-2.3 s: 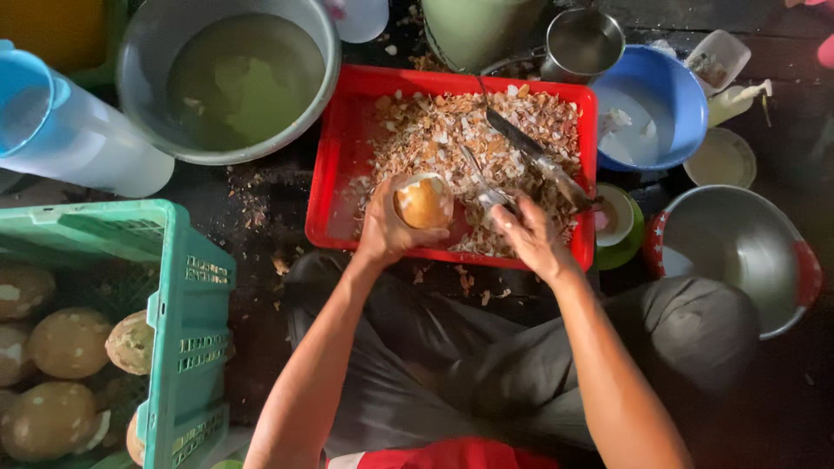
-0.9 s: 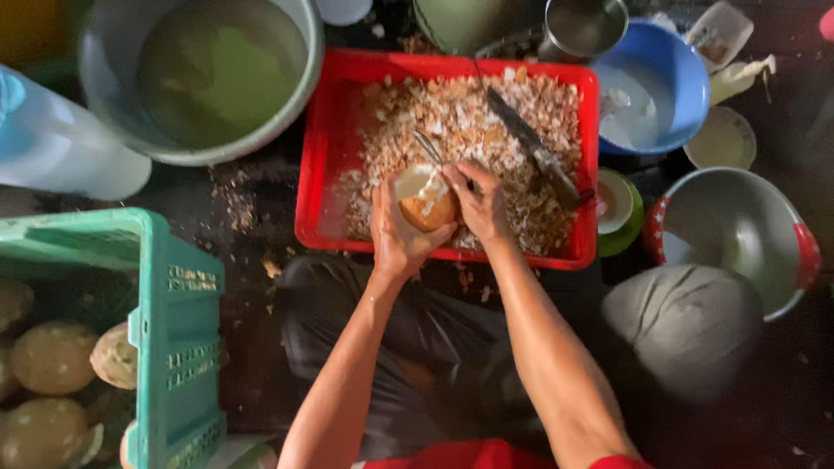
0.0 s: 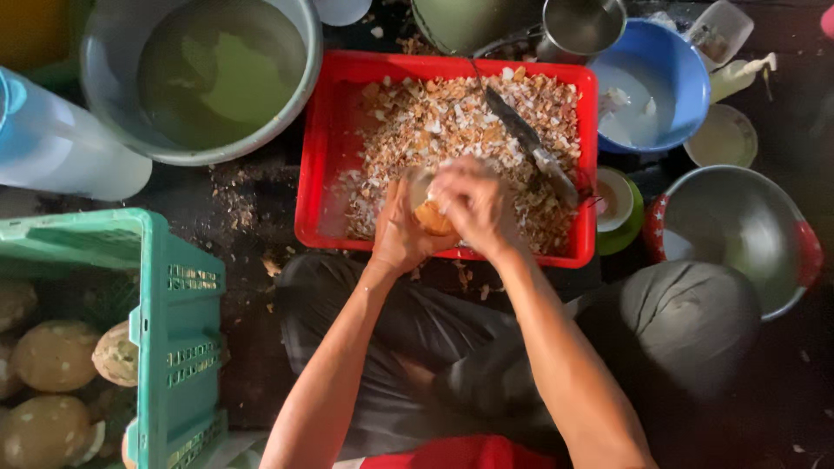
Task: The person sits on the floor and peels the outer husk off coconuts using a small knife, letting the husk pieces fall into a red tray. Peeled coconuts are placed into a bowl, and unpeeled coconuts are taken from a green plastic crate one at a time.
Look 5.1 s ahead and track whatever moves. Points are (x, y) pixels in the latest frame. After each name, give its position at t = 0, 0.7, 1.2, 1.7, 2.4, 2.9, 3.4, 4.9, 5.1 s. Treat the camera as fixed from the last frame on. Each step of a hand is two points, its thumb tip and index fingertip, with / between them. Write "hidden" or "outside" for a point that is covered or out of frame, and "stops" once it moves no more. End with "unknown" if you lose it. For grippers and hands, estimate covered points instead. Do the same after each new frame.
partly peeled open coconut: (431, 205) (438, 198) (402, 164) stops
metal hand peeler: hidden hidden (474, 156) (459, 129) hidden hidden outside (116, 135) (193, 74)
brown whole coconut: (119, 353) (119, 353) (119, 353) outside (173, 59) (174, 8) stops
brown whole coconut: (56, 356) (56, 356) (56, 356) (56, 356) (56, 356) (46, 307) outside (91, 18) (91, 18)
brown whole coconut: (5, 367) (5, 367) (5, 367) (5, 367) (5, 367) (5, 367) (5, 367) (33, 301) (4, 171)
left hand: (460, 238)/(432, 174) (455, 242)/(396, 160) (96, 286)/(39, 258) (52, 193)/outside (174, 70)/(93, 8) (75, 285)/(41, 268) outside (52, 290)/outside (0, 194)/outside
right hand: (433, 181)/(434, 183) (483, 189)/(482, 182) (476, 150)/(472, 138) (465, 153)/(460, 153) (452, 155)/(451, 151) (282, 112)/(280, 99) outside/(3, 134) (148, 140)/(145, 135) (213, 85)/(209, 82)

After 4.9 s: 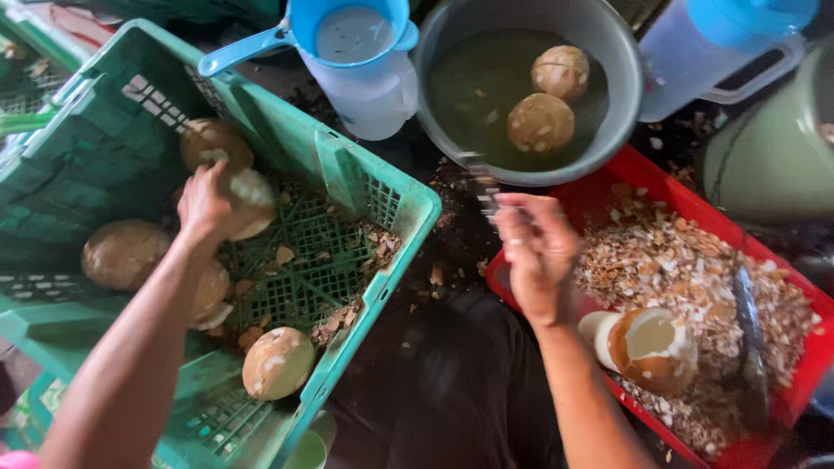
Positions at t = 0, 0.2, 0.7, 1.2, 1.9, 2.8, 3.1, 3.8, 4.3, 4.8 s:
metal hand peeler: (485, 189) (569, 173) (642, 205) (606, 215) (620, 244) (447, 185) (483, 234) (649, 270) (613, 276) (650, 289)
brown whole coconut: (240, 203) (337, 126) (516, 128) (470, 63) stops
brown whole coconut: (215, 146) (215, 146) (215, 146) (223, 147) (424, 115) (510, 103) stops
brown whole coconut: (203, 289) (203, 289) (203, 289) (203, 289) (203, 289) (203, 289) (205, 281) (541, 124) (571, 124) (571, 124)
large pale brown coconut: (125, 254) (125, 254) (125, 254) (125, 254) (125, 254) (125, 254) (125, 254) (125, 254) (176, 210) (322, 195)
left hand: (269, 214)/(233, 162) (356, 167)/(331, 96) (517, 130)/(529, 67) (245, 151)/(207, 119) (449, 158)/(419, 78) (211, 290)/(191, 238) (217, 299)/(206, 269) (554, 158)/(549, 67) (220, 240)/(173, 170) (326, 248)/(310, 149)
right hand: (511, 214)/(505, 203) (580, 194)/(575, 187) (648, 219)/(642, 228) (610, 231)/(608, 230) (628, 261)/(623, 257) (463, 204)/(464, 198) (501, 251)/(500, 238) (657, 289)/(662, 281) (622, 294)/(622, 294) (658, 309)/(654, 294)

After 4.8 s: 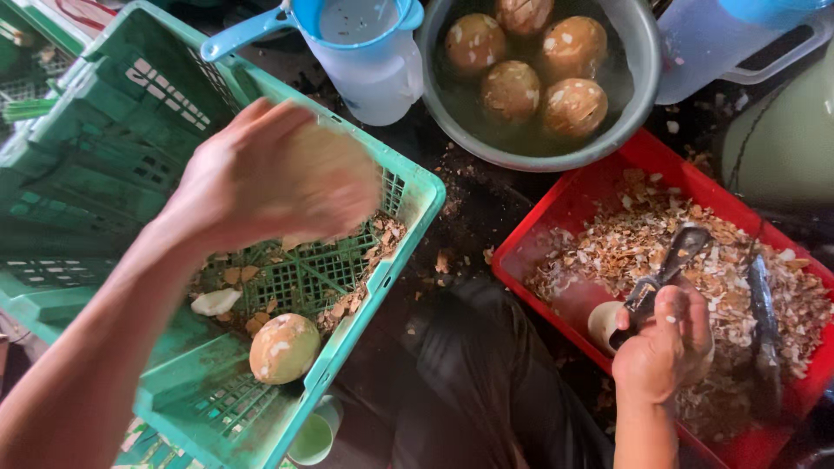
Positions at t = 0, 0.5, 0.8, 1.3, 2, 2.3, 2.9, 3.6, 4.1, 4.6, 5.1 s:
partly peeled open coconut: (691, 349) (691, 349) (691, 349) (691, 349) (691, 349) (691, 349) (691, 349) (638, 366) (663, 368) (651, 360) (654, 370)
metal hand peeler: (665, 274) (718, 296) (657, 281) (688, 294) (715, 309) (742, 325) outside (695, 358) (681, 361) (668, 364) (673, 336)
large pale brown coconut: (326, 176) (531, 135) stops
brown whole coconut: (284, 348) (284, 348) (284, 345) (328, 200) (501, 149) stops
white coconut flesh piece: (216, 302) (216, 302) (216, 302) (216, 302) (240, 277) (248, 268) hidden hidden hidden hidden hidden
left hand: (329, 229)/(312, 126) (368, 170)/(376, 138) (291, 371)/(318, 298) (333, 233)/(344, 184) (249, 311)/(234, 299) (254, 287)/(242, 286) (546, 156)/(551, 113) (657, 396)/(663, 345) (681, 411)/(672, 336) (657, 407)/(673, 329) (642, 406)/(685, 330)
right hand: (673, 294)/(670, 279) (716, 318)/(712, 322) (659, 305)/(655, 301) (697, 314)/(684, 315) (711, 334)/(702, 345) (737, 352)/(726, 356) outside (698, 380)/(699, 372) (694, 384)/(687, 378) (703, 394)/(699, 385) (692, 366)/(677, 355)

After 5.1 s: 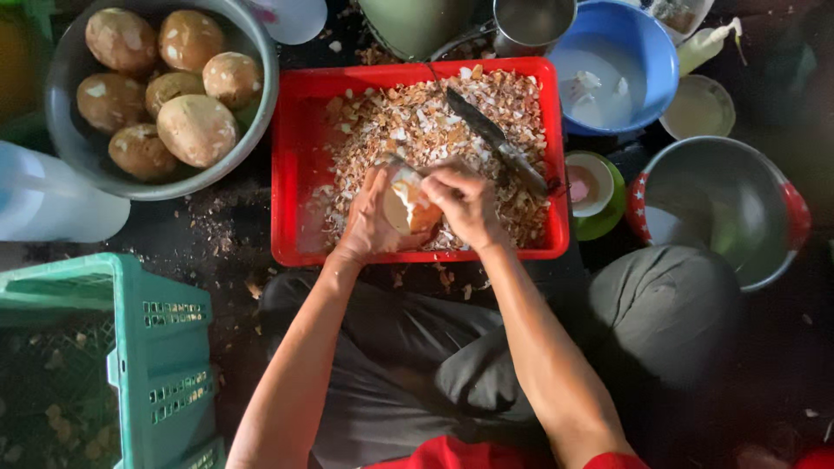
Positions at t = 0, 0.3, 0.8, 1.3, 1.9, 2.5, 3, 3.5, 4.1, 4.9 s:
partly peeled open coconut: (412, 205) (406, 207) (393, 190) (399, 194) (402, 201) (401, 194) stops
metal hand peeler: (407, 171) (419, 179) (391, 181) (392, 177) (393, 173) (437, 178) (399, 149) (427, 153) (437, 155) (451, 159)
left hand: (427, 235)/(397, 161) (427, 232)/(394, 166) (421, 202)/(368, 156) (426, 228)/(361, 148) (429, 213)/(379, 153) (425, 204)/(384, 149) (426, 211)/(389, 156) (427, 212)/(378, 157) (435, 205)/(398, 154) (424, 229)/(393, 147)
right hand: (431, 179)/(427, 180) (429, 181)/(425, 179) (401, 189)/(404, 180) (447, 167)/(442, 167) (425, 184)/(423, 180) (432, 175)/(428, 172) (397, 159)/(400, 157) (442, 170)/(441, 162) (435, 172)/(432, 162) (456, 172)/(450, 169)

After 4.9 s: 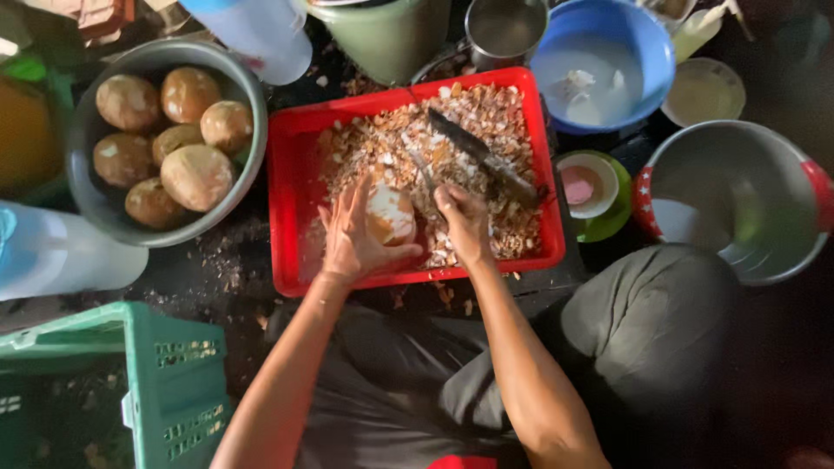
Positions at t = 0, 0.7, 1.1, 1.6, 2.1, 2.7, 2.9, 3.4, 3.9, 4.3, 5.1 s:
metal hand peeler: (427, 180) (422, 179) (419, 178) (369, 193) (421, 202) (348, 203) (368, 194) (383, 190) (380, 186) (398, 178) (408, 181)
left hand: (408, 249)/(367, 176) (409, 231)/(370, 183) (414, 232)/(378, 182) (406, 229)/(370, 190) (412, 251)/(384, 186) (405, 237)/(389, 201) (409, 236)/(371, 193) (409, 229)/(373, 182) (406, 228)/(364, 169) (411, 218)/(362, 167) (406, 245)/(383, 176)
right hand: (433, 192)/(428, 190) (406, 198)/(401, 199) (425, 185)/(420, 178) (389, 199)/(387, 199) (428, 192)/(426, 176) (383, 204)/(381, 193) (381, 196)/(383, 189) (404, 198)/(401, 188) (405, 201)/(408, 196) (403, 195)/(403, 208) (423, 199)/(418, 193)

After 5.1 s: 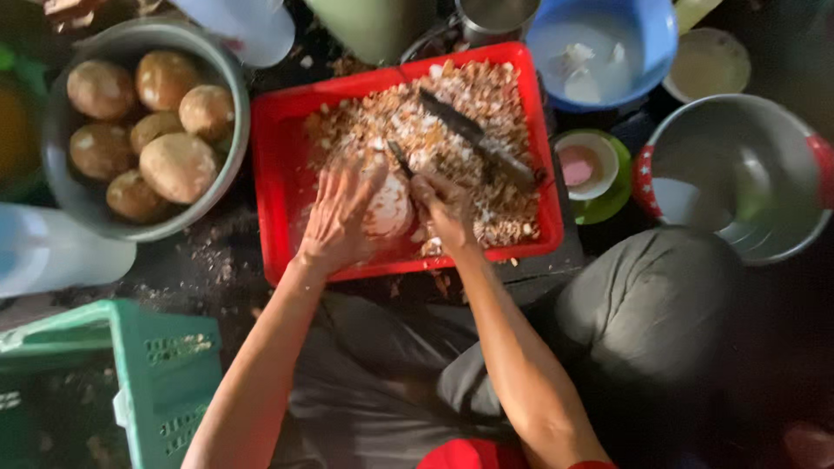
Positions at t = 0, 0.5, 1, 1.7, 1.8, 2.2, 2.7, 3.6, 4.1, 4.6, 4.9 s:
metal hand peeler: (404, 164) (382, 169) (354, 176) (351, 177) (327, 208) hidden hidden (399, 169) (376, 175) (349, 181) hidden
left hand: (403, 232)/(376, 160) (400, 210)/(367, 181) (393, 205)/(377, 177) (406, 211)/(380, 182) (407, 212)/(383, 183) (403, 215)/(367, 169) (405, 202)/(386, 166) (412, 195)/(373, 165) (408, 198)/(381, 168) (398, 200)/(378, 180) (391, 192)/(383, 175)
right hand: (420, 182)/(414, 176) (356, 177)/(356, 172) (385, 177)/(384, 179) (358, 186)/(358, 183) (350, 196)/(351, 190) (408, 174)/(406, 164) (391, 176)/(389, 167) (420, 182)/(415, 176) (392, 187)/(399, 183) (388, 188)/(388, 179) (369, 176)/(376, 175)

